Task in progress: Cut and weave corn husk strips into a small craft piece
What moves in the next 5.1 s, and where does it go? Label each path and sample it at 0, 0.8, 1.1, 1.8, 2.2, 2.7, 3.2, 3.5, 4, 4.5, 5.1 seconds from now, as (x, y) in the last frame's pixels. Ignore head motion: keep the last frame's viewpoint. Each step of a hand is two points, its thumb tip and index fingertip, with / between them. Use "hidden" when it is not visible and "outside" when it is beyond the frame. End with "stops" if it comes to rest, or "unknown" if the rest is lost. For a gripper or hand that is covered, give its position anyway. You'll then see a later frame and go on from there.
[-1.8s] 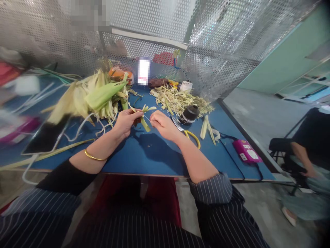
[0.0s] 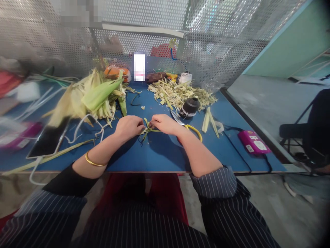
left hand: (144, 126)/(142, 128) (151, 122)/(148, 124) (150, 127)/(149, 125) (152, 125)/(149, 126) (150, 123)/(146, 122) (149, 125)/(147, 123) (148, 124)/(148, 122) (147, 122)/(147, 120) (144, 121)/(146, 121) stops
right hand: (153, 122)/(153, 127) (153, 124)/(153, 128) (151, 121)/(152, 124) (151, 123)/(151, 125) (153, 124)/(153, 126) (152, 124)/(146, 122) (152, 125)/(146, 122) (150, 124)/(147, 122) (150, 122)/(145, 119) (149, 122)/(149, 122) (148, 122)/(150, 123)

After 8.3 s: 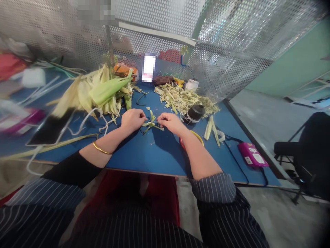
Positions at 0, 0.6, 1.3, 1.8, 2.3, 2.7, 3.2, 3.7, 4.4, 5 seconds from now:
small tied corn husk craft piece: (151, 123) (152, 125) (152, 127) (150, 128) (151, 128) (153, 129) (152, 130) (151, 128) stops
right hand: (160, 122)/(160, 124) (157, 121)/(158, 122) (156, 121)/(158, 123) (155, 121)/(155, 121) (155, 122)/(157, 124) (160, 121)/(155, 117) (157, 121)/(157, 123) (157, 123)/(157, 124) (157, 123)/(152, 119) (155, 123)/(152, 122)

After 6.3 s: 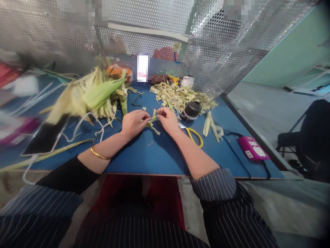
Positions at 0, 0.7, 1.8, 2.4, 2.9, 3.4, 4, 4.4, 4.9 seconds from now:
small tied corn husk craft piece: (152, 122) (149, 122) (148, 125) (148, 120) (152, 117) (153, 115) (146, 113) (147, 114) (145, 116)
left hand: (149, 118)/(149, 120) (144, 117)/(144, 118) (148, 118)/(146, 120) (149, 117)/(146, 119) (144, 105)/(147, 112) (150, 112)/(150, 115) (150, 114)/(148, 114) (149, 115)/(149, 116) (149, 115)/(150, 118)
right hand: (159, 116)/(156, 113) (156, 119)/(156, 121) (152, 120)/(153, 122) (149, 122)/(150, 122) (157, 110)/(157, 116) (157, 111)/(157, 117) (157, 111)/(156, 115) (151, 117)/(153, 122) (156, 115)/(157, 120)

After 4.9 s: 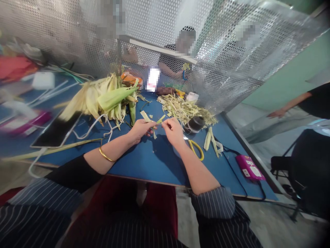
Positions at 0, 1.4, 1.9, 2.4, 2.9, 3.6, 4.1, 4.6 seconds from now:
small tied corn husk craft piece: (154, 124) (152, 122) (146, 116) (147, 118) (151, 120) stops
scissors with yellow and red handles: (189, 141) (188, 130) (168, 131) (166, 133) (166, 133) (167, 134) (165, 135) (173, 128)
left hand: (157, 123)/(157, 126) (156, 123)/(154, 125) (149, 116)/(148, 119) (149, 116)/(150, 118) (154, 119)/(154, 121) (154, 121)/(154, 122) (154, 121)/(155, 123) (154, 116)/(154, 120)
right hand: (164, 124)/(164, 129) (182, 136)/(182, 127) (166, 140)/(167, 133) (163, 141)/(164, 134) (163, 139)/(163, 135) (163, 142)/(163, 133) (161, 139)/(163, 139) (169, 130)/(168, 129)

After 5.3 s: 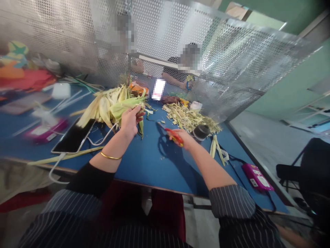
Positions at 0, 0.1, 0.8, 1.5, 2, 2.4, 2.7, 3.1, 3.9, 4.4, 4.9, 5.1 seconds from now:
small tied corn husk craft piece: (143, 109) (143, 108) (144, 109) (148, 113) (161, 126) (167, 132) (168, 133) (169, 132) (166, 131) (167, 134) (162, 128) (159, 125)
scissors with yellow and red handles: (171, 133) (173, 132) (179, 128) (181, 131) (172, 140) (173, 145) (173, 145) (173, 145) (173, 145) (173, 145) (173, 145) (171, 141)
left hand: (140, 105)/(140, 107) (138, 104)/(139, 106) (141, 107)/(141, 108) (148, 112)/(149, 113) (162, 126)/(159, 127) (170, 133)/(166, 133) (170, 136)/(166, 136) (171, 135)/(168, 135) (168, 129)/(166, 130) (170, 132)/(168, 133) (166, 127)/(163, 130) (161, 123)/(160, 126)

